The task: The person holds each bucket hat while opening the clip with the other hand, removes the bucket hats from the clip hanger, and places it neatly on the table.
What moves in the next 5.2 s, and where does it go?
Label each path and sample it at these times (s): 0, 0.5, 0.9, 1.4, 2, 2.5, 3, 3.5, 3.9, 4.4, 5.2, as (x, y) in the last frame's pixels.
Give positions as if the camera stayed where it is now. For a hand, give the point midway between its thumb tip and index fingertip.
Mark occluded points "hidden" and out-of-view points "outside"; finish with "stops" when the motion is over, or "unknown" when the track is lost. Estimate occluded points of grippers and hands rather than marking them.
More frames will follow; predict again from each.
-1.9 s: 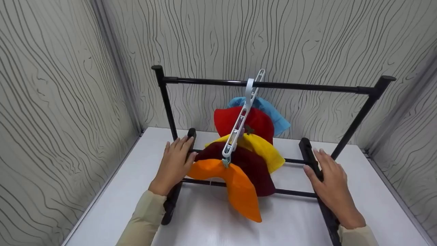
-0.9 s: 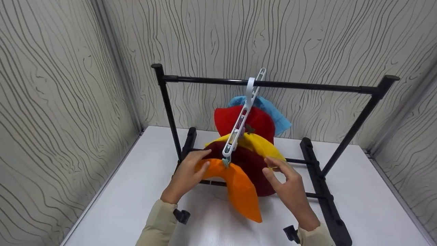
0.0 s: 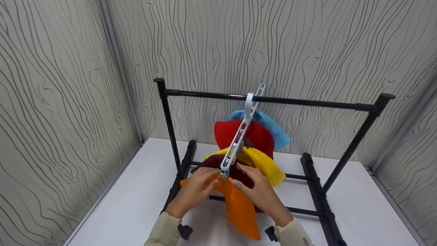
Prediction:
left hand: (226, 181) (227, 186) (230, 186) (232, 188) (236, 189) (238, 191) (240, 191) (242, 192) stops
right hand: (240, 178) (232, 182) (232, 180) (234, 179) (235, 180) (237, 181) (240, 182) (241, 181) (243, 181) stops

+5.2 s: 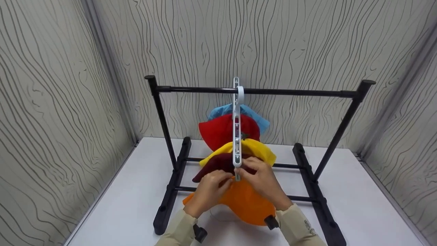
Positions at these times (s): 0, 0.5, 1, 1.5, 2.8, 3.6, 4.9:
orange bucket hat: (238, 196) (235, 197) (232, 197) (229, 199) (202, 198) (188, 196) (166, 189)
left hand: (240, 184) (237, 186) (234, 187) (231, 189) (207, 184) (191, 181) (168, 175)
right hand: (241, 170) (242, 170) (241, 171) (241, 173) (242, 172) (246, 174) (251, 174)

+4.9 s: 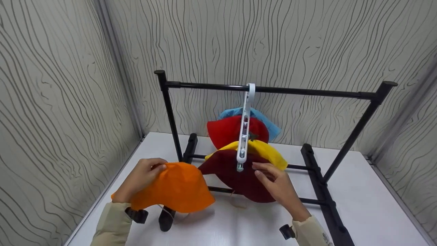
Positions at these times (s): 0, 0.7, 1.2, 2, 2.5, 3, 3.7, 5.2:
orange bucket hat: (172, 186) (161, 175) (157, 172) (151, 172) (148, 175) (148, 179) (147, 184) (148, 194)
left hand: (174, 172) (158, 164) (152, 163) (139, 166) (134, 173) (130, 179) (130, 187) (138, 189)
right hand: (260, 175) (260, 175) (264, 175) (269, 176) (270, 179) (271, 181) (272, 182) (274, 185)

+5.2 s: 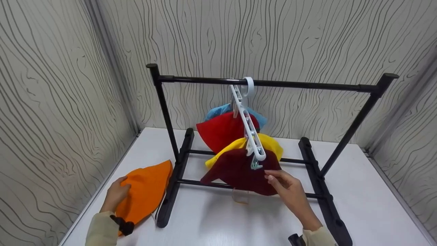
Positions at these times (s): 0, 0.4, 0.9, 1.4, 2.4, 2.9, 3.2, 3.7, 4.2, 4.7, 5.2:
left hand: (134, 186) (136, 178) (148, 172) (166, 166) (197, 161) (211, 160) (218, 159) (229, 157) (237, 157) (241, 158) (245, 157)
right hand: (272, 181) (273, 179) (274, 178) (276, 175) (278, 166) (276, 159) (274, 156) (272, 153) (267, 151) (265, 150) (263, 149)

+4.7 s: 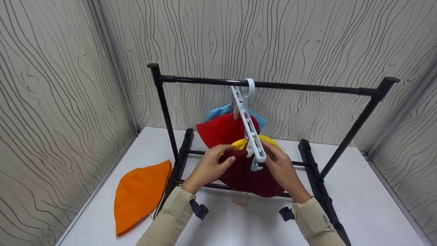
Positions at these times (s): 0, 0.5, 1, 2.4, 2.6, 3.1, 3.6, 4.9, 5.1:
maroon bucket hat: (246, 173) (246, 173) (247, 175) (248, 176) (248, 176) (248, 176) (248, 177) (247, 184) (246, 184)
left hand: (241, 159) (245, 159) (248, 159) (250, 161) (250, 161) (250, 161) (249, 163) (244, 169) (243, 169)
right hand: (265, 152) (262, 151) (262, 152) (256, 149) (255, 148) (255, 147) (255, 147) (257, 149) (257, 150)

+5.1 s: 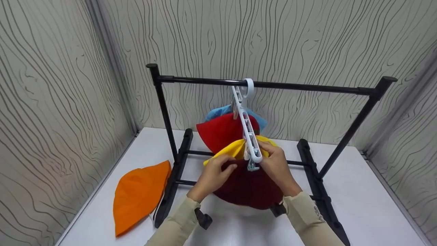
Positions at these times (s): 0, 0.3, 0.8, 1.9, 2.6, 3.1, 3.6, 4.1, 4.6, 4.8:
maroon bucket hat: (245, 184) (243, 184) (241, 187) (236, 194) (231, 200) (222, 205) (217, 207) (211, 207) (204, 206) (201, 205)
left hand: (242, 169) (241, 170) (239, 172) (234, 177) (229, 183) (223, 186) (220, 187) (211, 187) (204, 185) (201, 184)
right hand: (256, 149) (255, 150) (255, 151) (259, 156) (259, 157) (261, 159) (264, 162) (266, 163) stops

